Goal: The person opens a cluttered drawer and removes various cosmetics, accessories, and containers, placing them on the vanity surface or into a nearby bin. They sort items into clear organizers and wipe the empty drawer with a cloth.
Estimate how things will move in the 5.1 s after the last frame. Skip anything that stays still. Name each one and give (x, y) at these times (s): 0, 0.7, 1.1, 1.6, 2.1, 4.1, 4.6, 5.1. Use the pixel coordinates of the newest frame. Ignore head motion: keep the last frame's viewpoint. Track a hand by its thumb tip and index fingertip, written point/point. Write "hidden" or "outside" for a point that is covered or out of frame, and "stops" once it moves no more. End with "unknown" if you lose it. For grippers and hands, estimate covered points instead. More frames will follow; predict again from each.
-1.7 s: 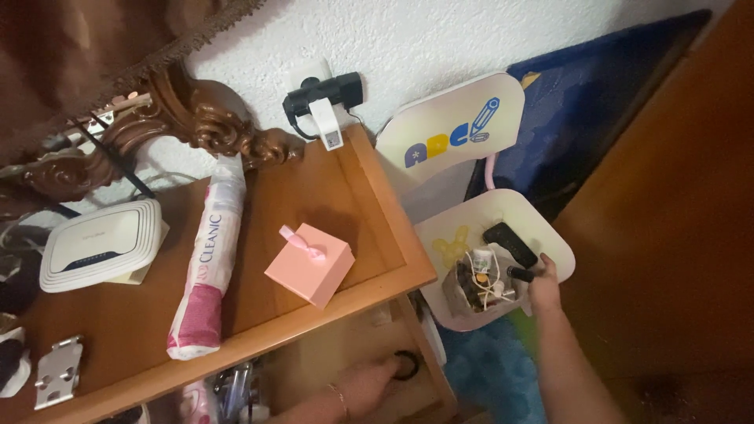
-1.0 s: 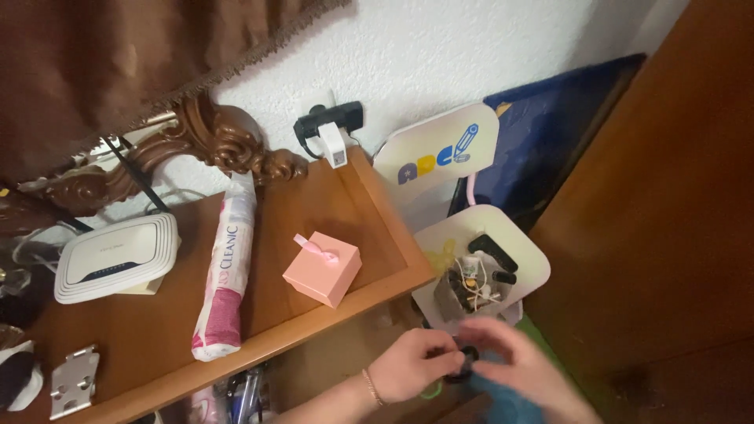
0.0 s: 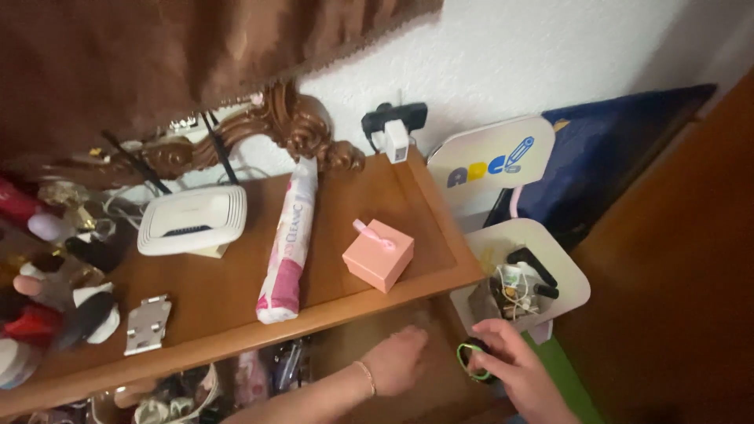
black hair tie: (478, 357) (537, 361) (551, 369) (539, 390) hidden (562, 283) (569, 282) hidden
thin green hair tie: (474, 362) (539, 350) (557, 365) (547, 387) hidden (564, 280) (571, 285) hidden
small orange and black item: hidden hidden hidden (434, 327) (581, 361) hidden hidden hidden
left hand: (426, 359)/(422, 355) (396, 323)/(399, 305) (427, 325)/(419, 310) (440, 402)/(448, 344) outside/(534, 369) unknown
right hand: (473, 358)/(471, 337) (545, 358)/(537, 340) (563, 362)/(552, 345) (547, 375)/(528, 366) (559, 376)/(554, 357) (558, 285)/(576, 277) (597, 256)/(601, 248) (400, 356)/(389, 341)

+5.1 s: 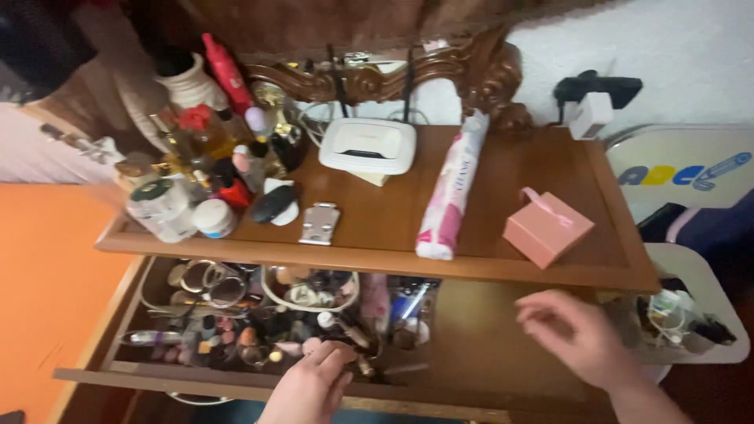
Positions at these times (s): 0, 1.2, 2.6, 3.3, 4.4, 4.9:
clear box with blue packet: (411, 310) (474, 333) (423, 234) (364, 203) (349, 205) (349, 205)
small clear glass bottle: (403, 370) (405, 361) (328, 198) hidden (304, 176) (304, 176)
left hand: (346, 377)/(354, 355) (367, 367)/(374, 362) (328, 210)/(306, 198) (324, 170)/(311, 154) (300, 297)/(294, 281) (311, 316)/(309, 304)
right hand: (528, 325)/(520, 307) (488, 333)/(501, 337) (466, 232)/(461, 245) (378, 212)/(389, 219) (446, 294)/(447, 293) (438, 290)/(438, 293)

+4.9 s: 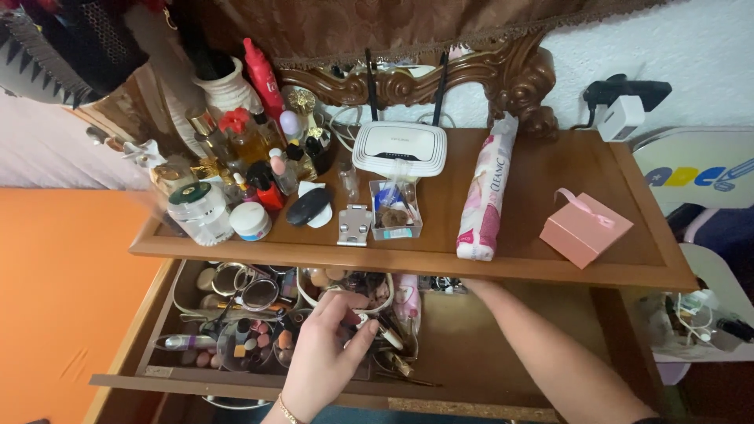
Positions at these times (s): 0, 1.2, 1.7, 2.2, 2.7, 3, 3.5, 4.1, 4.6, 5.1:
clear box of small cosmetics: (445, 285) (457, 305) (513, 346) (496, 224) (467, 199) (464, 208) (455, 215) stops
black studded hair clip: (445, 284) (470, 320) (506, 335) (425, 250) (485, 242) (489, 256) (445, 220) (453, 193) (441, 196) (444, 204)
long Cleanic cotton pad pack: (488, 191) (488, 191) (488, 191) (488, 191) (488, 191) (488, 191) (488, 191) (516, 197) stops
left hand: (373, 323)/(368, 311) (463, 372)/(465, 345) (499, 377)/(501, 347) (433, 288)/(430, 277) (496, 294)/(487, 273) (496, 299)/(487, 283) (436, 259)/(440, 242) (457, 235)/(449, 202) (452, 241)/(438, 218) (376, 273)/(357, 250)
right hand: (467, 295)/(466, 298) (482, 297)/(484, 316) (529, 333)/(531, 348) (532, 196)/(533, 217) (509, 169)/(498, 174) (488, 181)/(486, 187) (458, 180)/(453, 187) (499, 163)/(490, 158) (467, 249)/(461, 246) (427, 299)/(434, 292)

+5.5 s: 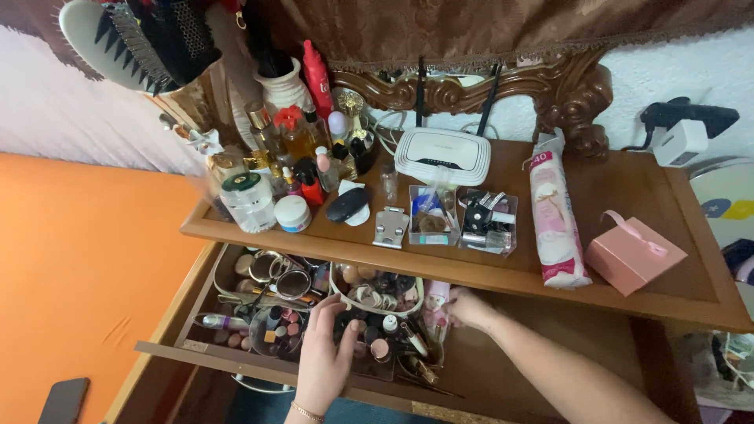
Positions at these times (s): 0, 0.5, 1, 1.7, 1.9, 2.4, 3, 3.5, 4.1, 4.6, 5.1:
short pink cotton pad pack: (437, 310) (488, 340) (569, 243) (503, 163) stops
cup of makeup pencils and brushes: (419, 353) (419, 353) (419, 353) (419, 353) (419, 353) (419, 353) (424, 352) (439, 347) (467, 344) (520, 348) (586, 333)
left hand: (354, 322)/(346, 308) (365, 338)/(361, 329) (365, 343)/(362, 333) (367, 346)/(365, 343) (363, 344)/(364, 344) (354, 344)/(358, 347) (341, 336)/(342, 334) (411, 371)/(397, 326) (490, 375)/(469, 311) (520, 391)/(503, 302) (598, 377)/(571, 282)
right hand: (448, 310)/(441, 307) (499, 338)/(504, 340) (593, 253)/(595, 259) (513, 170)/(513, 172) (518, 161)/(520, 153) (454, 331)/(452, 331) (446, 348)/(438, 333) (465, 338)/(460, 347) (484, 340)/(469, 336) (498, 377)/(507, 317) (558, 344)/(569, 304)

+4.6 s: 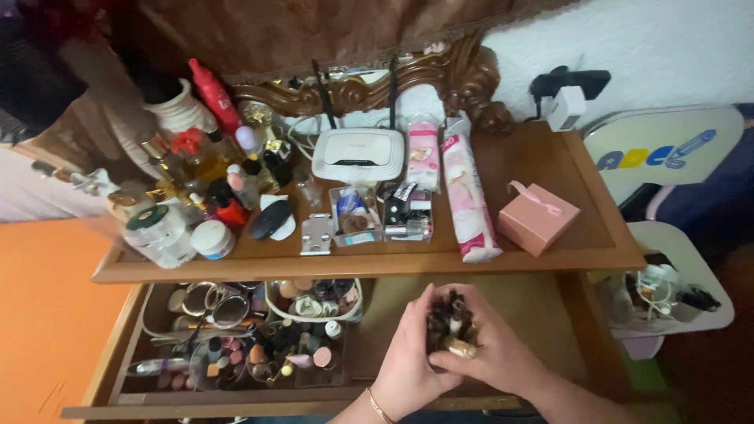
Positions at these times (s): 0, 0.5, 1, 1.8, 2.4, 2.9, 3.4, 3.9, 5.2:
cup of makeup pencils and brushes: (451, 327) (505, 300) (607, 212) (542, 167) (526, 148) (539, 148) stops
pink gift box with ribbon: (538, 218) (538, 218) (538, 218) (477, 171) (487, 150) stops
clear square organizer with makeup tubes: (318, 353) (318, 353) (318, 353) (318, 353) (318, 353) (318, 353) (334, 355) (360, 351) (489, 318)
thin gold makeup brush: (390, 383) (390, 383) (390, 383) (390, 383) (390, 383) (390, 383) (390, 383) hidden (407, 367)
left hand: (458, 367)/(430, 287) (519, 339)/(485, 256) (632, 265)/(586, 182) (502, 179)/(502, 176) (520, 200)/(526, 162) (292, 354)/(299, 339) (235, 367)/(244, 360) (244, 364)/(249, 358) (390, 373)/(397, 361)
right hand: (434, 359)/(436, 300) (483, 316)/(487, 277) (577, 222)/(601, 205) (530, 155)/(557, 140) (519, 129)/(545, 119) (516, 191)/(525, 186) (362, 369)/(366, 354) (386, 358)/(384, 354) (531, 303)/(526, 311)

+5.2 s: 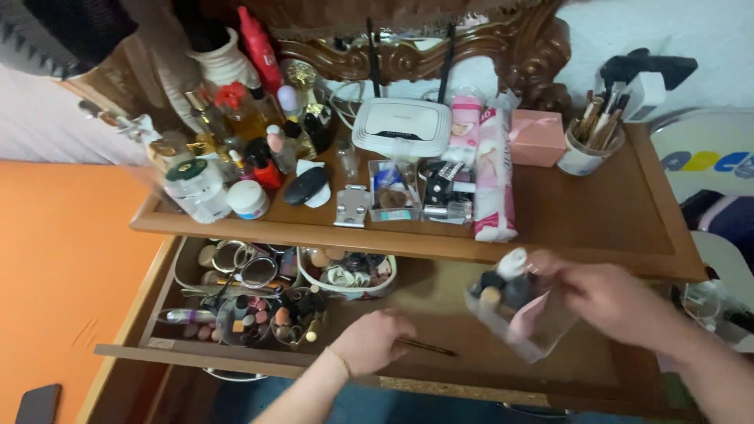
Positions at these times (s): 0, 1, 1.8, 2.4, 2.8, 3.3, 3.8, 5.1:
clear square organizer with makeup tubes: (518, 307) (569, 180) (553, 177) stops
thin gold makeup brush: (424, 346) (433, 322) (527, 278) (674, 104) (628, 119) (631, 121) (631, 121) hidden
round clear cup with makeup and orange sponge: (296, 320) (296, 320) (296, 320) (296, 320) (296, 320) (296, 320) (296, 320) (335, 322)
left hand: (405, 349)/(413, 338) (414, 329)/(411, 327) (497, 291)/(497, 286) (443, 336)/(471, 330) (498, 309)/(508, 307) (566, 254)/(597, 225) (503, 367)/(498, 354) (289, 370)/(296, 358)
right hand: (563, 298)/(556, 305) (601, 188)/(590, 186) (550, 278)/(535, 258) (641, 119)/(635, 123) (598, 141)/(605, 158) (625, 181)/(626, 167) (470, 287)/(461, 281) (369, 309)/(362, 293)

